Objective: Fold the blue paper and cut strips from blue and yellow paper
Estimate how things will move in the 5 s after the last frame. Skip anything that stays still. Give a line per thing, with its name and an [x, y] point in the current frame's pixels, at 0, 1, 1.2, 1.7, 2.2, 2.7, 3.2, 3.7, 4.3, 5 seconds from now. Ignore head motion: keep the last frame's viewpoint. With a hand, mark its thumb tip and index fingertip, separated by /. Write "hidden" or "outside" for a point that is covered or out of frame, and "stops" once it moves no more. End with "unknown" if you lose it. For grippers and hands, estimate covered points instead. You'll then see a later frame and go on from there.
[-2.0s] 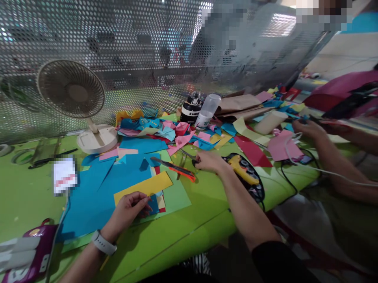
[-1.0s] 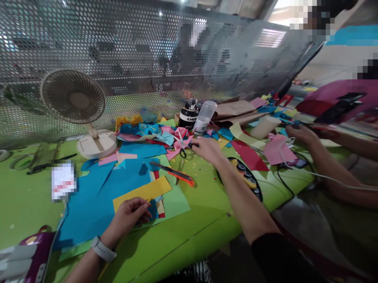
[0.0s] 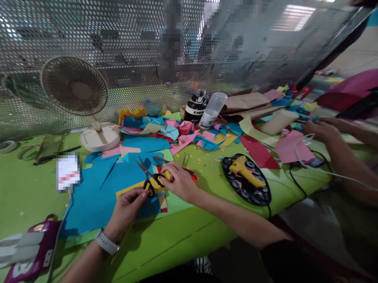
black-handled scissors: [149, 177] [150, 179] [150, 180] [162, 184] [163, 193] [164, 197] [166, 197] [166, 195] [166, 198] [167, 199]
left hand: [150, 193]/[150, 193] [153, 198]/[155, 197] [155, 199]/[157, 200] [148, 191]/[148, 190] [144, 188]/[146, 188] [145, 187]/[146, 186] [145, 188]/[146, 187] [146, 188]/[147, 188] stops
right hand: [161, 178]/[160, 174] [157, 194]/[157, 181] [158, 194]/[156, 183] [162, 192]/[161, 187] [161, 197]/[169, 201] [163, 207]/[171, 205] [163, 208]/[172, 204] [164, 204]/[173, 203] [163, 208]/[173, 205] [165, 210]/[174, 205]

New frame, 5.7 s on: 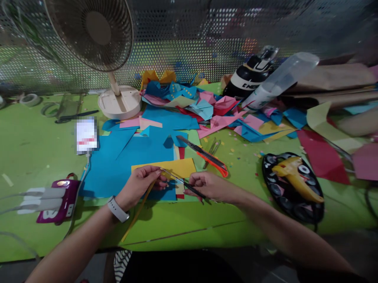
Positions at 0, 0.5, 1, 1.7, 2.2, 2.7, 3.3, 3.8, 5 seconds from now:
black-handled scissors: [185, 183] [185, 184] [185, 184] [189, 181] [187, 183] [186, 183] [185, 182] [186, 182] [190, 175]
thin yellow paper strip: [141, 206] [141, 206] [141, 206] [141, 200] [142, 201] [142, 203] [141, 204] [143, 204] [144, 198]
left hand: [164, 170]/[164, 171] [163, 170]/[164, 172] [164, 170]/[164, 173] [159, 166]/[162, 165] [160, 167]/[159, 162] [164, 168]/[161, 161] [163, 167]/[160, 162] [163, 169]/[163, 169] [159, 165]/[159, 164]
right hand: [181, 195]/[192, 191] [181, 195]/[192, 191] [181, 195]/[193, 191] [186, 194]/[197, 189] [185, 197]/[196, 190] [186, 197]/[196, 190] [185, 198]/[194, 190] [184, 195]/[194, 189] [185, 185]/[193, 182]

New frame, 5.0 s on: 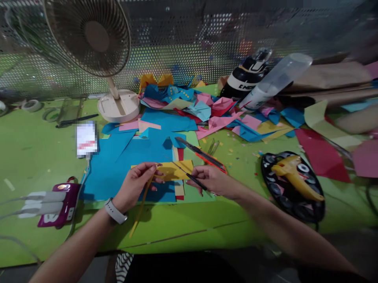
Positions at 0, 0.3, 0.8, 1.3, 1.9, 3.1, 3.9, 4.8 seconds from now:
black-handled scissors: [189, 176] [189, 176] [187, 182] [188, 183] [187, 183] [186, 183] [188, 178] [185, 184]
thin yellow paper strip: [144, 200] [147, 194] [147, 201] [146, 202] [146, 204] [146, 203] [143, 196] [144, 201]
left hand: [158, 167]/[158, 166] [155, 163]/[156, 158] [159, 169]/[161, 167] [159, 170]/[161, 167] [160, 172]/[163, 169] [161, 173]/[162, 171] [155, 165]/[155, 163] [160, 170]/[160, 165]
right hand: [184, 187]/[192, 183] [184, 186]/[192, 183] [185, 195]/[194, 188] [185, 197]/[195, 189] [185, 199]/[195, 189] [185, 198]/[194, 190] [185, 191]/[194, 185] [185, 200]/[194, 191]

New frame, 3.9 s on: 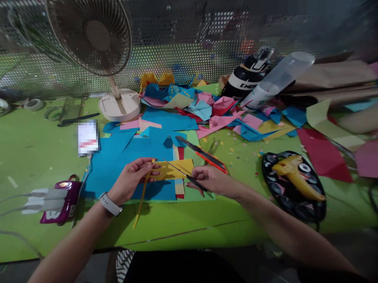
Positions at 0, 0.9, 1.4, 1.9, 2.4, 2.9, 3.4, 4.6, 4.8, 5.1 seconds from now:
left hand: [155, 164]/[156, 162] [160, 168]/[160, 164] [161, 170]/[161, 169] [162, 170]/[161, 169] [161, 170]/[161, 170] [162, 170]/[161, 170] [159, 167]/[157, 167] [159, 168]/[158, 167] [159, 169]/[160, 168] [161, 171]/[160, 168]
right hand: [185, 189]/[194, 184] [184, 198]/[194, 189] [185, 198]/[194, 190] [184, 197]/[193, 190] [184, 196]/[193, 189] [183, 195]/[192, 190] [182, 193]/[193, 187] [183, 197]/[192, 189] stops

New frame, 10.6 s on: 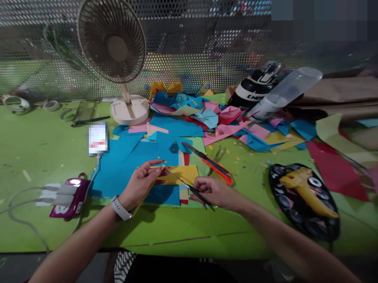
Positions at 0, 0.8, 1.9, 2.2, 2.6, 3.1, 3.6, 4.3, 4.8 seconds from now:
left hand: [164, 168]/[164, 162] [165, 169]/[166, 163] [165, 170]/[165, 170] [165, 170]/[165, 171] [165, 170]/[164, 171] [163, 168]/[164, 161] [163, 168]/[162, 158] [165, 171]/[163, 159] [166, 172]/[165, 161]

